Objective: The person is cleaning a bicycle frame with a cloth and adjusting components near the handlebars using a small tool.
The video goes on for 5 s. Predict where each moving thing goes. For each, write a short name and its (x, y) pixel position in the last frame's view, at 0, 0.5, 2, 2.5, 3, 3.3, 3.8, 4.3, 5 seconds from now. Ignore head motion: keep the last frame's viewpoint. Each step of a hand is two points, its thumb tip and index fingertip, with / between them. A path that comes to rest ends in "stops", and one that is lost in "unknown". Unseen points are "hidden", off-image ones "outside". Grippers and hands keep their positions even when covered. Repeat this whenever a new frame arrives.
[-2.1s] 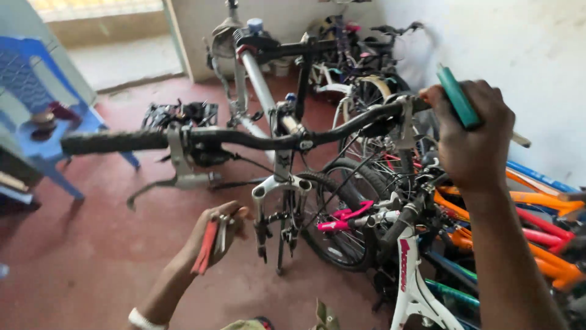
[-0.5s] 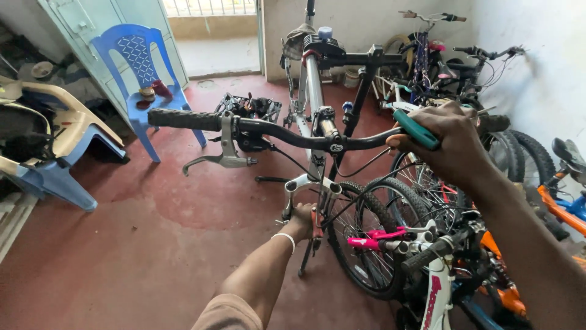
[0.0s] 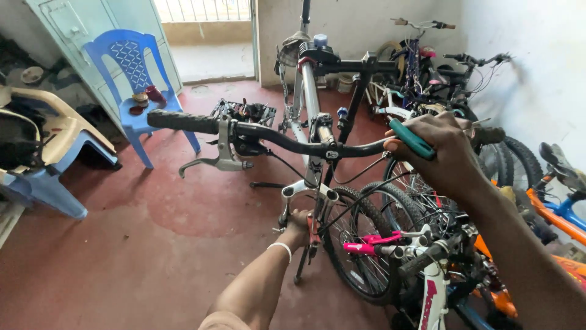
teal T-handle hex wrench: (412, 138) (394, 102) (335, 96) (336, 94) (332, 88) (333, 87) (332, 87) (338, 83) hidden
red folding hex key set: (312, 230) (315, 225) (311, 231) (312, 232) (314, 234) (319, 236) (315, 230) (327, 225) (303, 224)
black bicycle handlebar with stem and fork: (331, 152) (338, 154) (339, 167) (340, 167) (338, 168) (343, 166) (346, 167) (357, 163) (320, 165)
left hand: (319, 232)/(315, 223) (323, 221)/(318, 215) (322, 224)/(313, 225) (319, 228)/(315, 225) (321, 222)/(316, 224) (319, 221)/(318, 223) (323, 219)/(318, 221) (328, 218)/(322, 218) (311, 212)/(309, 212)
right hand: (389, 145)/(393, 136) (378, 114)/(387, 98) (346, 92)/(328, 92) (343, 91)/(325, 96) (334, 94)/(326, 94) (325, 97)/(326, 88) (321, 101)/(323, 89) (332, 97)/(329, 85) (329, 97)/(333, 75)

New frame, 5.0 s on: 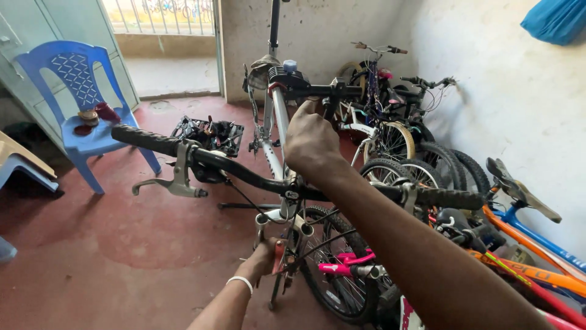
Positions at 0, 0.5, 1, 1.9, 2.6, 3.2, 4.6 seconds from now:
teal T-handle hex wrench: hidden hidden hidden (330, 104) (284, 94) (253, 76) hidden
red folding hex key set: (278, 257) (300, 257) (291, 254) (286, 289) (139, 214) (231, 102) (250, 77)
black bicycle handlebar with stem and fork: (292, 192) (330, 186) (317, 185) stops
left hand: (286, 243)/(284, 244) (295, 238)/(297, 242) (295, 239)/(293, 243) (286, 251)/(290, 248) (197, 179)/(204, 194) (270, 92)/(276, 111) (264, 47)/(255, 63)
right hand: (305, 134)/(307, 110) (301, 128)/(304, 115) (298, 128)/(306, 102) (310, 120)/(311, 113) (282, 106)/(275, 83) (253, 84)/(250, 67) (198, 105)/(211, 120)

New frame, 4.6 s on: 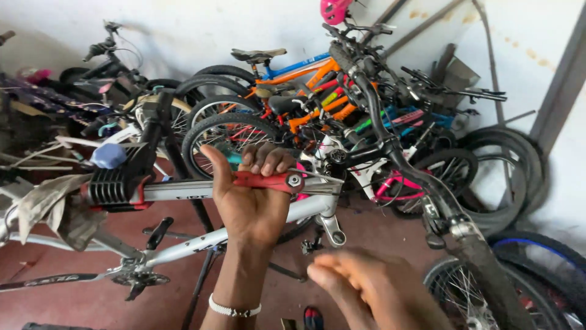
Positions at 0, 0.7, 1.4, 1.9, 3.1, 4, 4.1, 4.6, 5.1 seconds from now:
teal T-handle hex wrench: hidden (268, 219) (286, 187) (273, 196) (291, 138) (279, 140) stops
red folding hex key set: (270, 182) (311, 230) (313, 232) (314, 231) (318, 263) (323, 259) (320, 234) (329, 264) (312, 240)
left hand: (203, 148)/(245, 167) (313, 254)/(276, 199) (314, 193)/(323, 199) (302, 201)/(309, 202) (311, 153)/(323, 150) (303, 151)/(316, 151) stops
right hand: (320, 270)/(319, 258) (356, 213)/(345, 201) (322, 206)/(318, 222) (316, 210)/(322, 208) (337, 179)/(335, 189) (343, 179)/(319, 194) (342, 183)/(319, 197) (334, 179)/(309, 215) (304, 194)/(323, 198)

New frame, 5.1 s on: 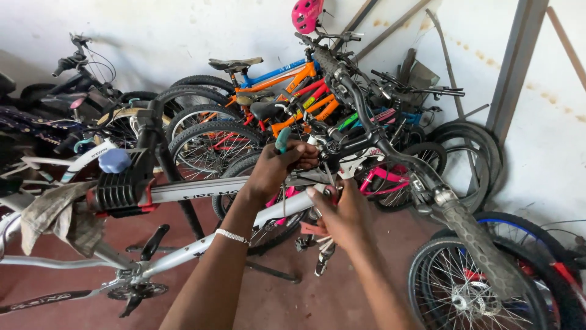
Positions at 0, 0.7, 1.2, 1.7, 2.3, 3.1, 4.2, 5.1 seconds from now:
teal T-handle hex wrench: (283, 139) (285, 138) (284, 140) (283, 138) (289, 141) (292, 143) (295, 145) (297, 144)
red folding hex key set: (320, 225) (381, 235) (338, 222) (330, 240) (344, 244) hidden (348, 222) (355, 231)
left hand: (304, 148)/(314, 148) (305, 146)/(314, 148) (305, 148)/(314, 149) (304, 148)/(315, 150) (308, 152)/(318, 147) (313, 155)/(321, 148) (316, 157)/(323, 148) (332, 156)/(324, 150)
right hand: (311, 183)/(326, 187) (327, 171)/(331, 194) (330, 165)/(321, 183) (332, 165)/(326, 185) (335, 177)/(332, 189) (335, 165)/(332, 178) (333, 159)/(329, 176) (338, 156)/(328, 175)

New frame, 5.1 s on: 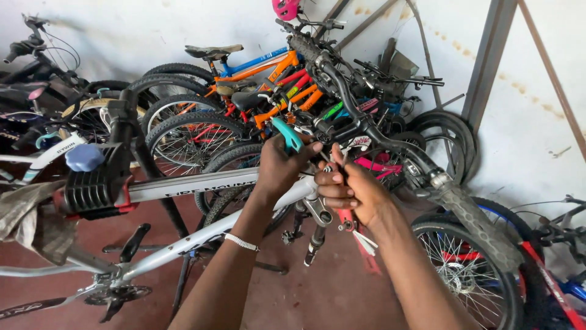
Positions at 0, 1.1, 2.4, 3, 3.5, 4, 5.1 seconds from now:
red folding hex key set: (350, 222) (329, 172) (326, 235) (335, 218) (347, 245) hidden (316, 229)
left hand: (324, 146)/(315, 139) (327, 150)/(316, 143) (316, 149)/(312, 140) (315, 156)/(314, 141) (310, 160)/(309, 143) (310, 157)/(311, 144) (311, 158)/(307, 149)
right hand: (331, 146)/(321, 166) (315, 179)/(332, 161) (321, 153)/(322, 167) (316, 142)/(319, 162) (324, 175)/(319, 186) (319, 166)/(319, 176) (308, 153)/(300, 168)

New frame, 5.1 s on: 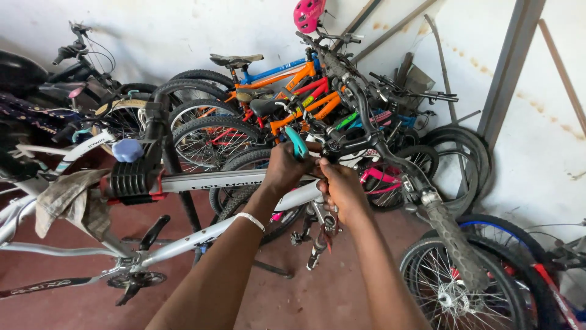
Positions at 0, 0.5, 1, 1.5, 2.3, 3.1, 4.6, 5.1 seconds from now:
red folding hex key set: (327, 227) (347, 220) (369, 213) (370, 206) (336, 241) (293, 213) hidden (307, 225)
left hand: (325, 163)/(323, 155) (332, 160)/(328, 144) (330, 160)/(328, 151) (329, 162)/(332, 150) (332, 163)/(330, 147) (322, 156)/(326, 142) (325, 164)/(323, 151) (325, 162)/(322, 151)
right hand: (323, 159)/(315, 172) (334, 162)/(332, 173) (330, 169)/(331, 175) (332, 167)/(335, 164) (322, 169)/(333, 170) (336, 159)/(333, 172) (334, 160)/(327, 182) (330, 165)/(320, 186)

